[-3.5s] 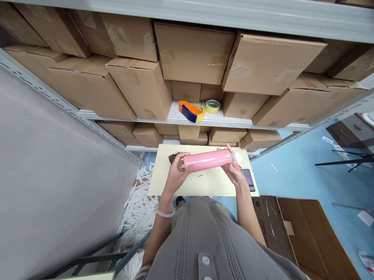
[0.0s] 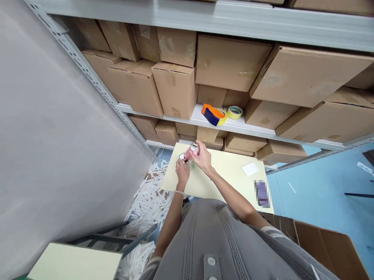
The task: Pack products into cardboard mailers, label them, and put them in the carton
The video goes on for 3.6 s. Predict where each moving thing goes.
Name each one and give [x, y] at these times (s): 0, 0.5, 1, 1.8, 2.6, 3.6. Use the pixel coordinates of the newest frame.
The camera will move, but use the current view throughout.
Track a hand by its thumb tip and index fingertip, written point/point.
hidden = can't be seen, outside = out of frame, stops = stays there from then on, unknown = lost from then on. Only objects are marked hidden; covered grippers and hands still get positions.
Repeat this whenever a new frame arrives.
pink bottle with silver lid: [191, 152] [195, 153] [195, 155] [193, 153] [191, 161] [191, 162]
right hand: [191, 152]/[196, 141] [200, 150]/[205, 142] [198, 152]/[204, 143] [193, 156]/[193, 144] [193, 165]/[191, 158] [195, 166]/[191, 165]

